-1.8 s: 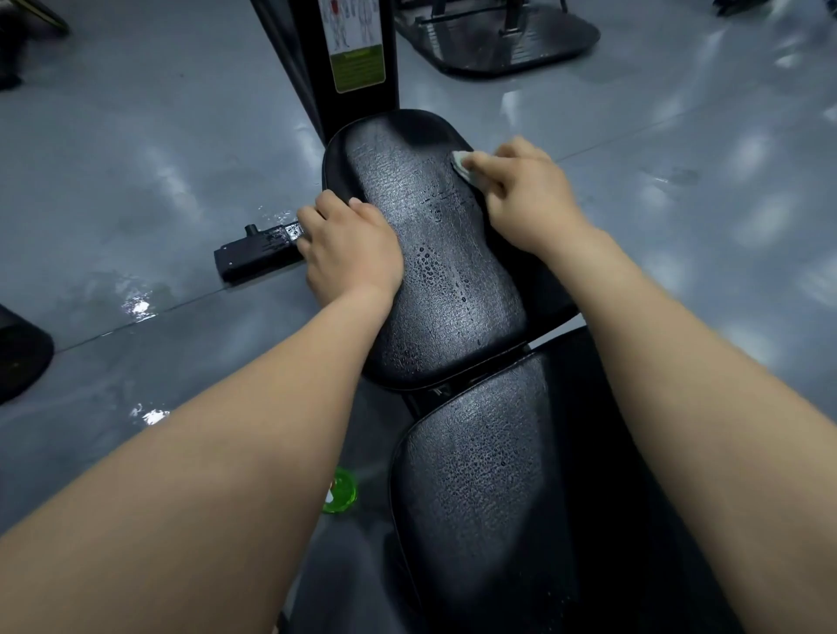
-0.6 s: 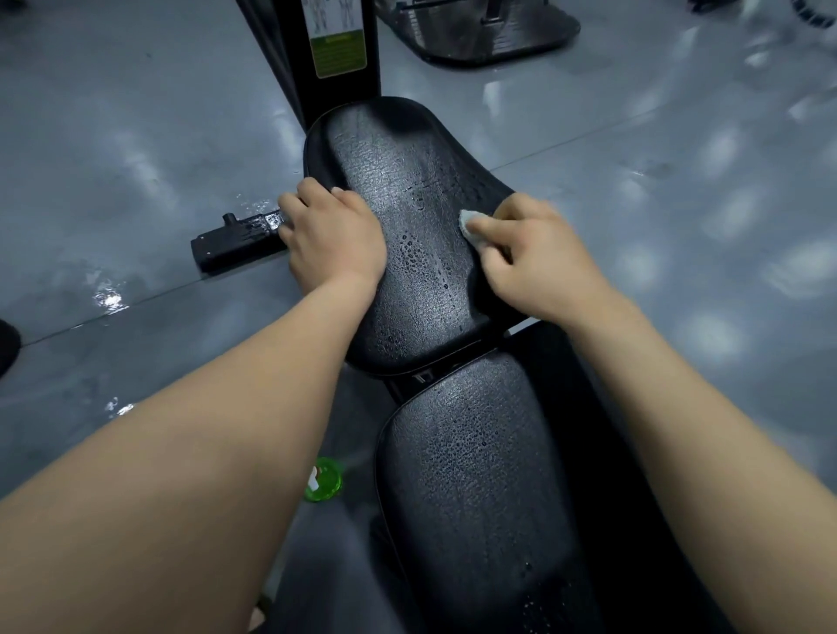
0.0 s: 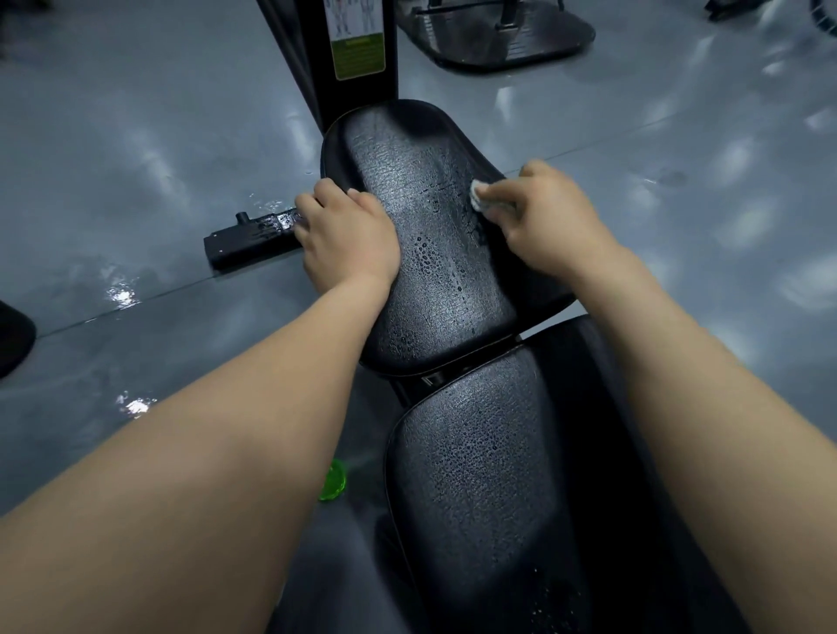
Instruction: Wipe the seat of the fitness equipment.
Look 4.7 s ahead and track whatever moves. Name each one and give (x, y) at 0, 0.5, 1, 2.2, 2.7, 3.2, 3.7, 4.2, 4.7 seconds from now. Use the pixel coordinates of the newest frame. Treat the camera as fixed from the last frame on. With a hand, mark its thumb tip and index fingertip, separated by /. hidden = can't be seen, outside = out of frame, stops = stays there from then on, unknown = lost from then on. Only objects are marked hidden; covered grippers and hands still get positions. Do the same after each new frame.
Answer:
crumpled pale blue-white wipe: (479, 196) (465, 206) (444, 196) (395, 249) (379, 259) (356, 243) (342, 227) (331, 184) (353, 290)
left hand: (350, 191)/(333, 196) (351, 191)/(334, 197) (347, 193)/(333, 194) (332, 209)/(327, 184) (337, 243)/(329, 228) (336, 257)/(327, 247) (319, 280)/(330, 256) (310, 283)/(326, 258) (315, 272)/(331, 257)
right hand: (481, 200)/(478, 194) (462, 201)/(458, 193) (444, 191)/(435, 184) (401, 255)/(388, 224) (390, 266)/(366, 231) (374, 240)/(341, 220) (359, 218)/(324, 208) (349, 176)/(310, 168) (372, 284)/(334, 276)

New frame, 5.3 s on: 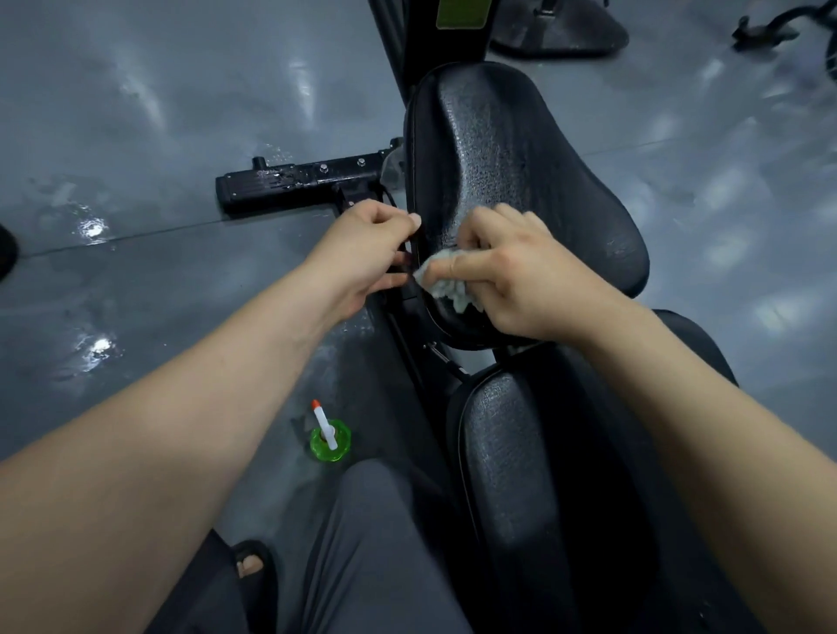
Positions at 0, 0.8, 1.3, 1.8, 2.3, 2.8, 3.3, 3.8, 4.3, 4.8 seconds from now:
crumpled pale blue-white wipe: (447, 282) (487, 303) (506, 318) (536, 258) (491, 242) (486, 182) (476, 147) (471, 204) (523, 195) (575, 230)
left hand: (415, 220)/(414, 222) (430, 215)/(418, 190) (454, 217)/(435, 198) (445, 212)/(433, 198) (430, 214)/(433, 200) (425, 217)/(433, 199) (428, 215)/(435, 196) (427, 215)/(435, 196) (436, 214)/(433, 191) (492, 213)/(482, 191)
right hand: (477, 275)/(425, 271) (497, 332)/(474, 328) (521, 341)/(499, 346) (557, 267)/(531, 260) (503, 247)/(481, 242) (504, 195)/(483, 184) (494, 169)/(473, 164) (500, 212)/(471, 204) (538, 216)/(510, 190) (564, 236)/(575, 218)

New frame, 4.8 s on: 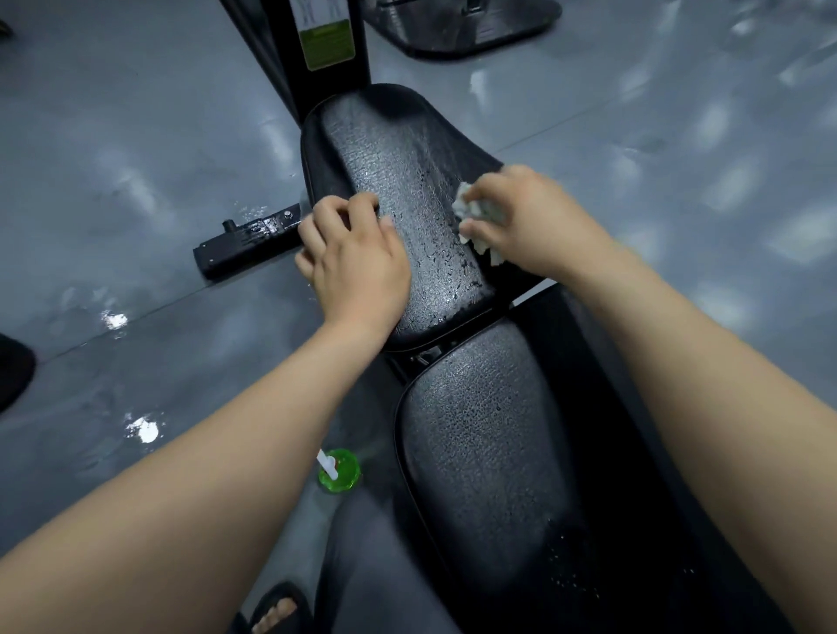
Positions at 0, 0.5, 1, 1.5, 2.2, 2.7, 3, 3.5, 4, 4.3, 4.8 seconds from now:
crumpled pale blue-white wipe: (472, 217) (490, 241) (487, 288) (530, 252) (532, 228) (489, 194) (492, 175) (444, 141) (471, 156) (423, 112) (418, 143)
left hand: (385, 223)/(374, 206) (377, 231)/(373, 209) (372, 236)/(372, 213) (374, 238)/(371, 212) stops
right hand: (462, 227)/(471, 206) (485, 256)/(499, 229) (484, 311)/(484, 269) (527, 267)/(526, 236) (547, 236)/(537, 202) (511, 221)/(492, 186) (521, 198)/(497, 186) (459, 157)/(438, 143) (492, 165)/(465, 148) (443, 124)/(420, 96) (456, 166)/(417, 145)

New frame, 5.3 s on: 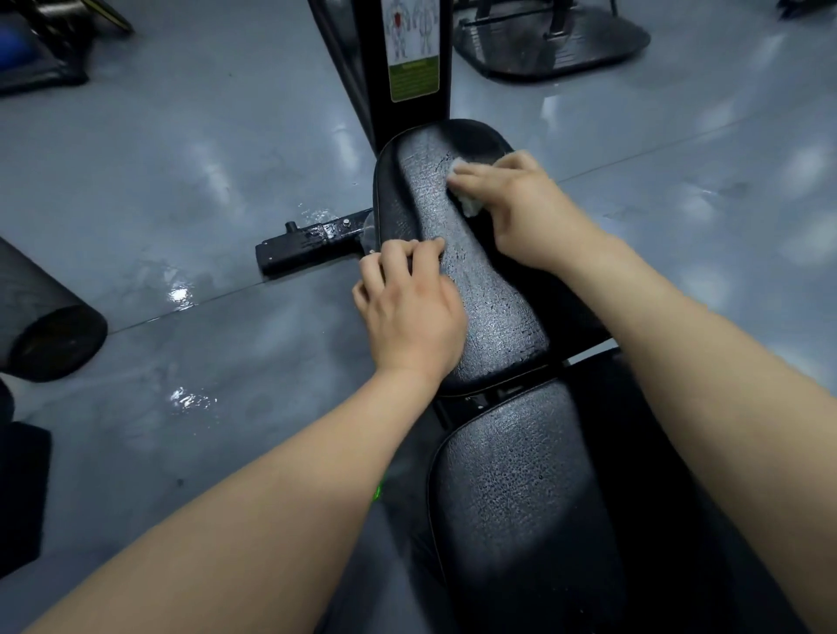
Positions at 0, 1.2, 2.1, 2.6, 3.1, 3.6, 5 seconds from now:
crumpled pale blue-white wipe: (463, 186) (569, 274) (514, 307) (479, 312) (650, 400) (657, 441) (657, 441)
left hand: (432, 282)/(434, 252) (427, 281)/(431, 252) (417, 286)/(424, 258) (403, 291)/(414, 272) (407, 292)/(415, 271) (398, 264)/(415, 250) outside/(343, 30)
right hand: (502, 207)/(458, 195) (601, 318)/(560, 291) (553, 338)/(503, 327) (526, 333)/(464, 314) (649, 400)/(656, 379) (542, 292)/(544, 285) outside

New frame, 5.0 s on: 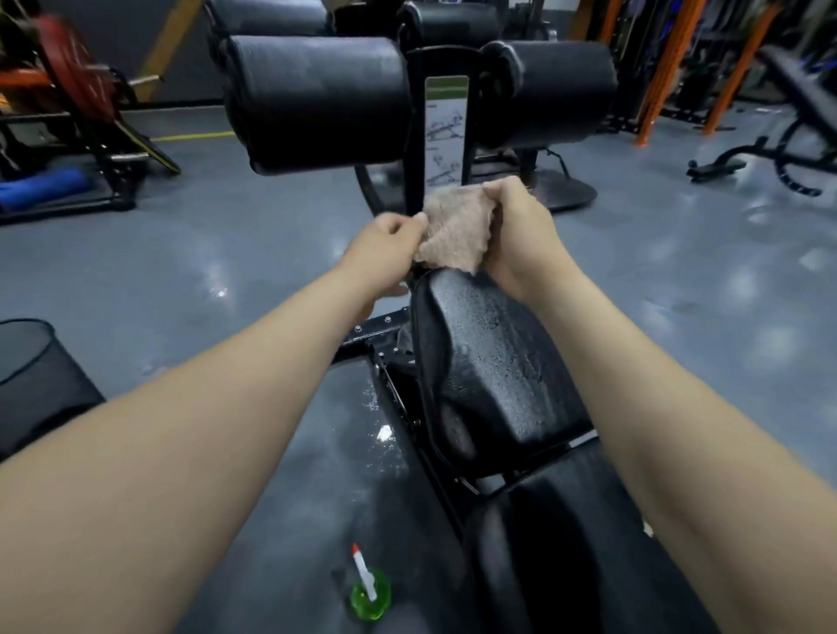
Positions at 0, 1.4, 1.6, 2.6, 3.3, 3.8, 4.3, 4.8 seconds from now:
beige cloth: (456, 227) (573, 274) (519, 292) (495, 281) (468, 263) (456, 264) stops
left hand: (424, 210)/(422, 226) (449, 315)/(435, 305) (452, 317)/(434, 304) (451, 318)/(433, 304) (451, 319)/(435, 305) (449, 318)/(433, 305) (450, 316)/(435, 305) (447, 316)/(428, 308)
right hand: (482, 197)/(455, 208) (573, 275)/(583, 279) (525, 303)/(533, 305) (493, 297)/(482, 286) (482, 278)/(463, 260) (481, 286)/(451, 262) (471, 289)/(436, 268) (464, 296)/(430, 278)

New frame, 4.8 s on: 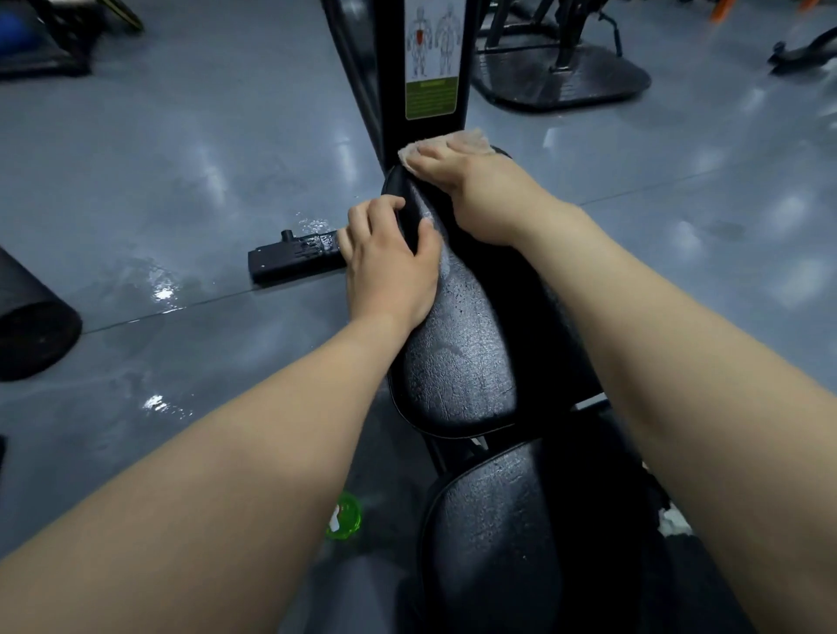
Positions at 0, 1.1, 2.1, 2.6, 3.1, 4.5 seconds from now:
beige cloth: (445, 146) (536, 212) (551, 237) (520, 218) (488, 208) (438, 204)
left hand: (425, 221)/(401, 208) (427, 222)/(403, 213) (428, 222)/(404, 212) (430, 224)/(406, 213) (426, 222)/(402, 211) (407, 310)/(384, 266)
right hand: (455, 192)/(408, 162) (547, 245)/(522, 203) (545, 277)/(507, 233) (513, 267)/(474, 221) (485, 254)/(447, 213) (430, 219)/(424, 202)

